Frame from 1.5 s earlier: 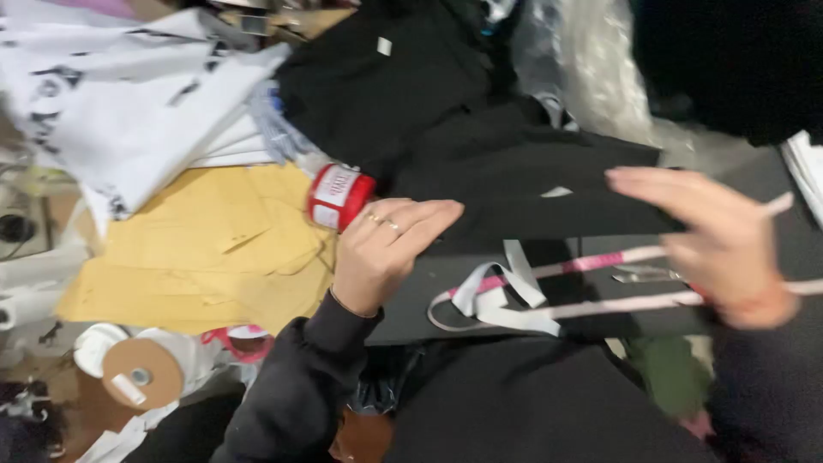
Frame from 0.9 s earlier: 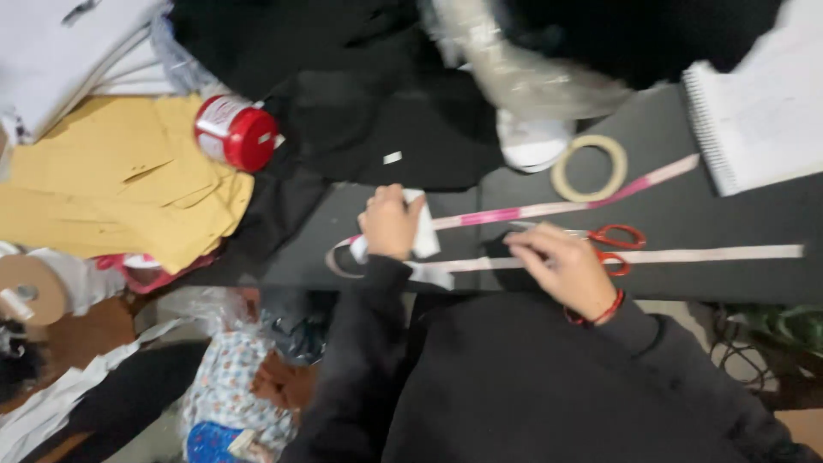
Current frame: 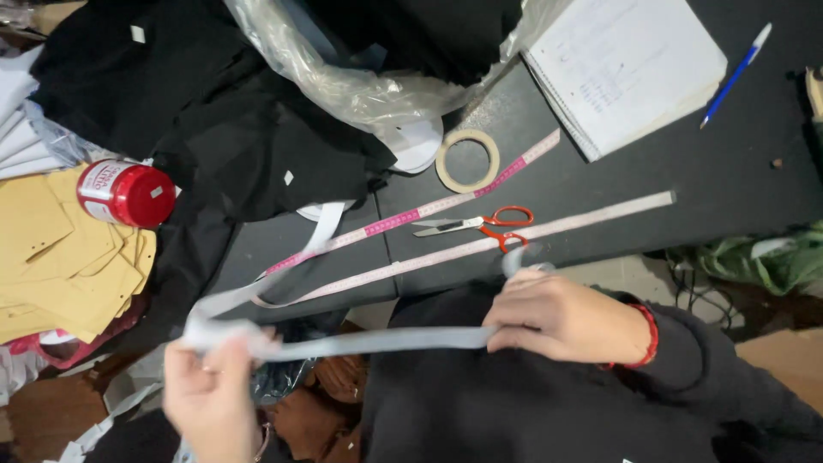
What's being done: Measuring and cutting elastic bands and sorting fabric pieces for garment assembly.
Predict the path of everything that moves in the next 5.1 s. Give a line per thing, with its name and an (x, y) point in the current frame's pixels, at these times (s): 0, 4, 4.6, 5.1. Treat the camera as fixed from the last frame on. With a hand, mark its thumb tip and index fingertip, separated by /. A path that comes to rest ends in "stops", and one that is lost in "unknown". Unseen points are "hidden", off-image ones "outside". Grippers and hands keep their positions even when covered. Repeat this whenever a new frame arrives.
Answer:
orange-handled scissors: (481, 224) (481, 224) (505, 236) (462, 289)
white elastic strip: (373, 341) (471, 192) (447, 212) (439, 206)
left hand: (237, 342)/(216, 332) (359, 252)/(356, 250) (351, 258)/(357, 255) (350, 260)/(353, 256)

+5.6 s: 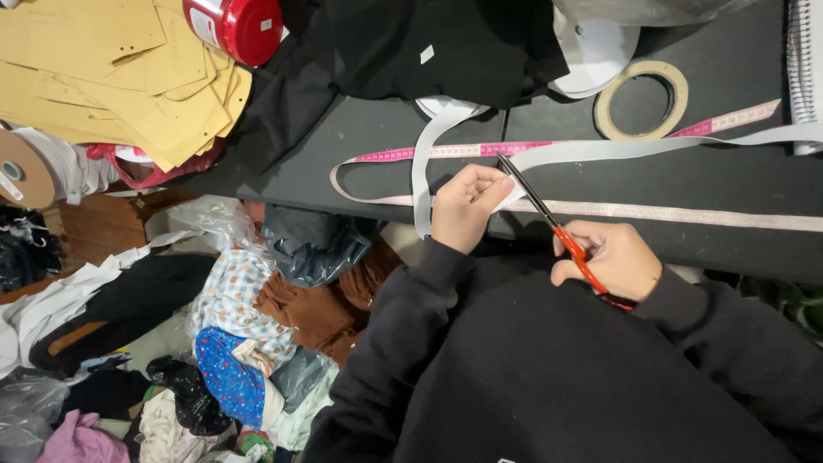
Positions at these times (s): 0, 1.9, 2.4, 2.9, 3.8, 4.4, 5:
orange-handled scissors: (561, 234) (697, 173) stops
white elastic strip: (662, 147) hidden hidden (676, 198) hidden hidden hidden
stack of black fabric pieces with sticker: (440, 46) (583, 164) (587, 163) (559, 172) (541, 161) (541, 145) (736, 211)
left hand: (506, 184)/(505, 182) (552, 173)/(534, 131) (567, 156)/(545, 136) (635, 277)/(653, 255) (495, 166)/(467, 136) (506, 173)/(489, 152) outside

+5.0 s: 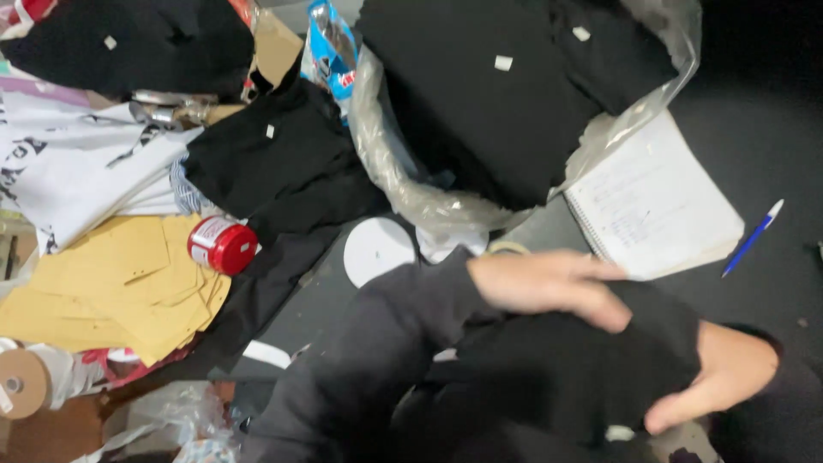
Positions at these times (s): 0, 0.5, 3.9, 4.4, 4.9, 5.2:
stack of black fabric pieces with sticker: (592, 373) (678, 49) hidden hidden (466, 109) (466, 109)
stack of black fabric pieces with sticker: (135, 45) (135, 45) (135, 45) (141, 77) (122, 163) (376, 348)
left hand: (604, 317)/(634, 305) (471, 222)/(473, 210) (26, 189)/(12, 171) (66, 117)/(70, 111) (19, 172)/(16, 147) (322, 324)/(328, 295)
right hand: (668, 417)/(619, 341) (748, 25)/(730, 35) unknown

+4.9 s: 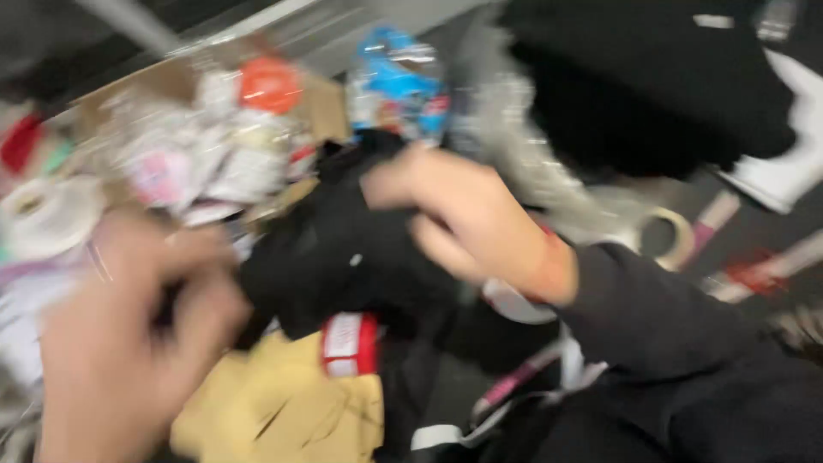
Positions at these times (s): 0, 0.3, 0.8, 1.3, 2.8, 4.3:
stack of black fabric pieces with sticker: (315, 244) (773, 341) outside outside (786, 209) (809, 198)
left hand: (234, 296)/(231, 260) (701, 340)/(683, 302) outside outside outside/(818, 221) (743, 260)/(717, 236)
right hand: (425, 227)/(385, 199) outside/(821, 278) outside outside outside outside

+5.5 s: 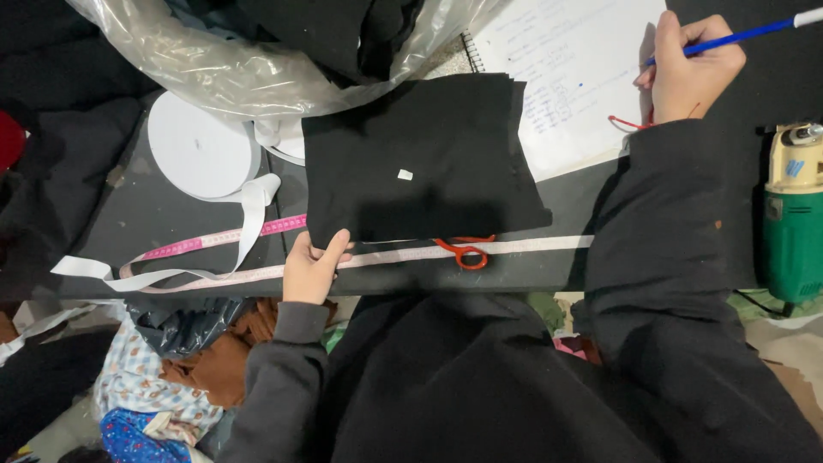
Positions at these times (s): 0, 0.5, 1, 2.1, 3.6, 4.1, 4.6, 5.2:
blue and white pen: (736, 37) hidden hidden (683, 141) stops
white elastic strip: (174, 275) (174, 275) (186, 322) (303, 451) (476, 273) (463, 280) (450, 258) (412, 185)
stack of black fabric pieces with sticker: (418, 161) (422, 167) (316, 275) stops
left hand: (343, 234)/(334, 238) (340, 136)/(355, 117) (290, 263)/(276, 261) outside (322, 300)/(314, 297) (320, 298)/(311, 299) (296, 289)/(291, 285) (319, 267)/(325, 259)
right hand: (668, 20)/(673, 49) (668, 86)/(676, 97) (559, 209)/(566, 206) (304, 390)/(244, 369) unknown

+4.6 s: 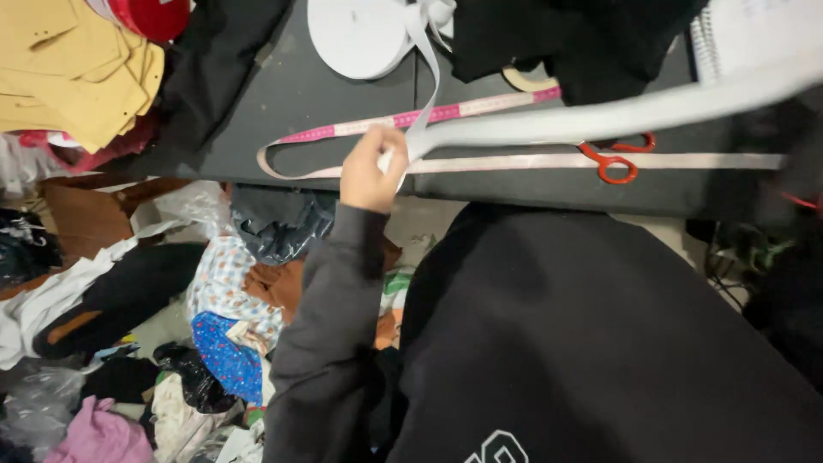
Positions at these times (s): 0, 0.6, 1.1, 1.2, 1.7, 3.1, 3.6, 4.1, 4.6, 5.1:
orange-handled scissors: (604, 157) (579, 138) (517, 182) (497, 176) (521, 169) (598, 175) stops
white elastic strip: (617, 118) (583, 34) (583, 34) (583, 32) (585, 27) hidden hidden outside (637, 116) hidden
stack of black fabric pieces with sticker: (579, 41) (579, 41) (579, 41) (579, 41) (579, 41) (593, 68) (589, 84) (611, 64) (596, 58) (600, 63)
left hand: (405, 152)/(401, 147) (430, 137)/(435, 131) (451, 134)/(444, 126) (452, 135)/(435, 132) (414, 135)/(395, 136) (550, 176)/(556, 139) (570, 42)/(562, 5) (600, 141)/(598, 137) (602, 245)/(651, 248) (552, 55)/outside
right hand: (717, 153)/(731, 125) (636, 162)/(616, 107) (565, 210)/(541, 223) (534, 203)/(519, 215) (531, 225)/(541, 188) unknown

